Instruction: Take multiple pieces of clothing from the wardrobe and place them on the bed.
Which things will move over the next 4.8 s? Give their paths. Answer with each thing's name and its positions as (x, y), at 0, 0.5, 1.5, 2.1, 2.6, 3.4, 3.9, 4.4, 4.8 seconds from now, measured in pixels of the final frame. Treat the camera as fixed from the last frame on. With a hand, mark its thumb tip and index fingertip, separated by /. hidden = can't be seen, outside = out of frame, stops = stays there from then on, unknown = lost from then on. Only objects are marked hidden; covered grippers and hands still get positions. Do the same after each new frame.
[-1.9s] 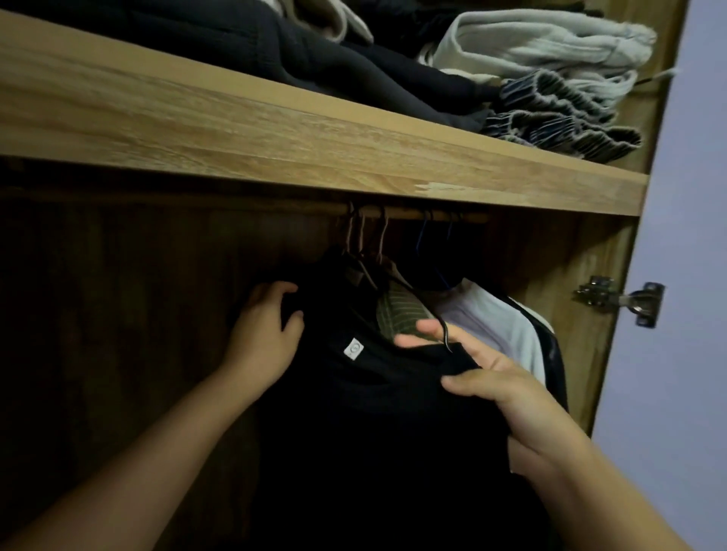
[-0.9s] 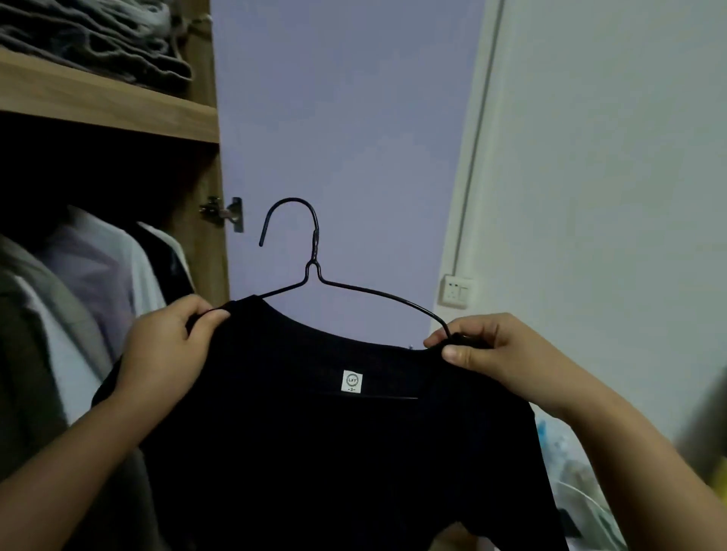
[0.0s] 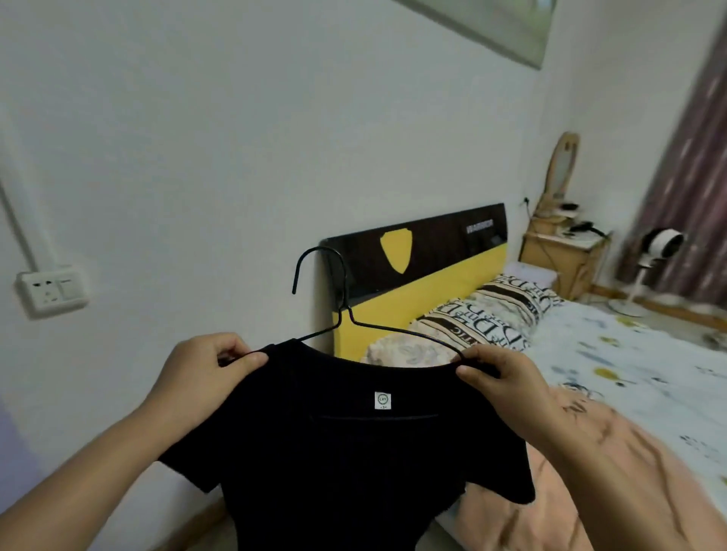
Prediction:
black T-shirt on black hanger: (346, 471) (587, 466) (595, 401) (591, 408) (574, 436) (568, 451) (570, 418) stops
left hand: (264, 357)/(257, 371) (497, 348)/(491, 356) (562, 333)/(557, 335) (569, 344)/(564, 344) (549, 372)/(544, 374) (558, 391)/(553, 388) (557, 358)/(554, 358) (536, 320)/(532, 315) (511, 299)/(500, 289)
right hand: (453, 369)/(451, 372) (707, 402)/(700, 401) (689, 386)/(688, 379) (665, 387)/(662, 386) (638, 400)/(632, 398) (606, 409)/(608, 411) (604, 377)/(608, 385) (573, 327)/(571, 328) (546, 301)/(540, 292)

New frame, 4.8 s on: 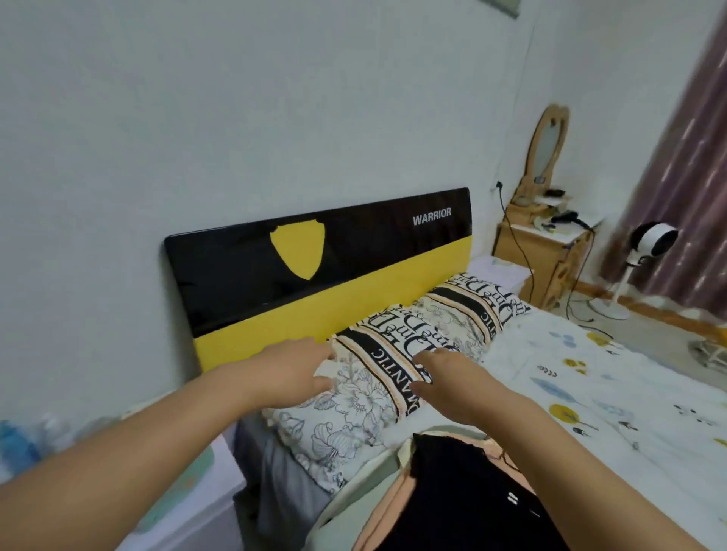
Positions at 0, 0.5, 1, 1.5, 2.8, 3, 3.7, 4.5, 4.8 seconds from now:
left hand: (339, 376)/(340, 348) (106, 541)/(110, 469) unknown
right hand: (406, 378)/(410, 353) (224, 448)/(220, 386) unknown

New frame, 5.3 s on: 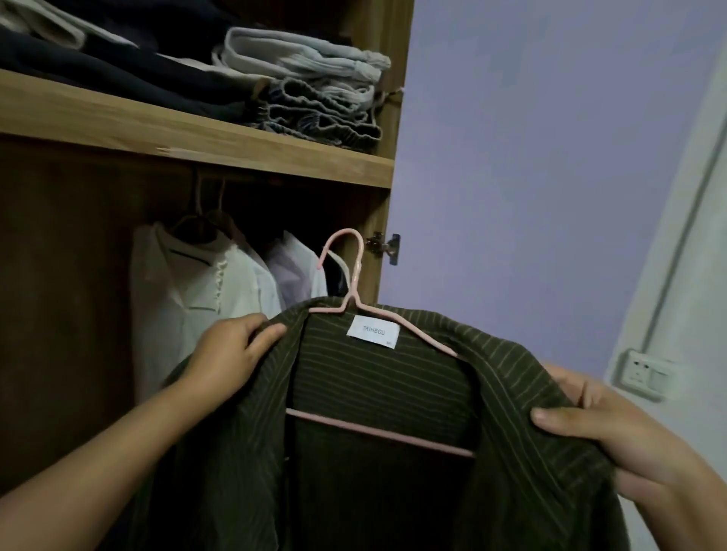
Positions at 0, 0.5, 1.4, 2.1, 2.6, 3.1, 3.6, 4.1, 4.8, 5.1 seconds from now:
green striped shirt on pink hanger: (369, 466) outside hidden hidden hidden hidden hidden hidden hidden hidden
left hand: (287, 327)/(261, 352) (469, 403)/(418, 414) unknown
right hand: (550, 453)/(487, 392) outside unknown

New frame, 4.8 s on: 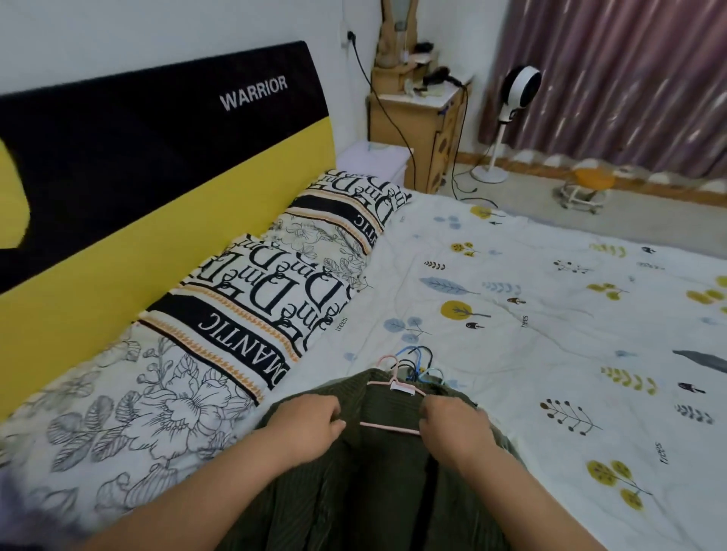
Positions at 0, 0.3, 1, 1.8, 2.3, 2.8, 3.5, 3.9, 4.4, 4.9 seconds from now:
left hand: (346, 416)/(339, 409) (200, 468)/(214, 434) unknown
right hand: (429, 412)/(422, 411) (317, 463)/(319, 444) unknown

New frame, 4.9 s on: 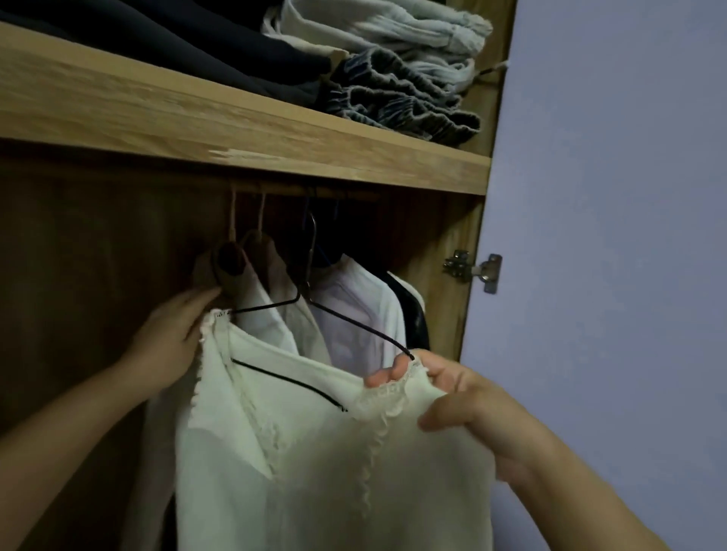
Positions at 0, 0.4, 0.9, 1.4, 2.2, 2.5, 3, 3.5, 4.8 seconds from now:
cream frilled blouse on black hanger: (329, 471) outside outside hidden hidden hidden hidden hidden hidden
left hand: (195, 327)/(214, 294) (392, 410)/(356, 439) outside outside unknown
right hand: (423, 432)/(387, 387) outside/(715, 541) unknown

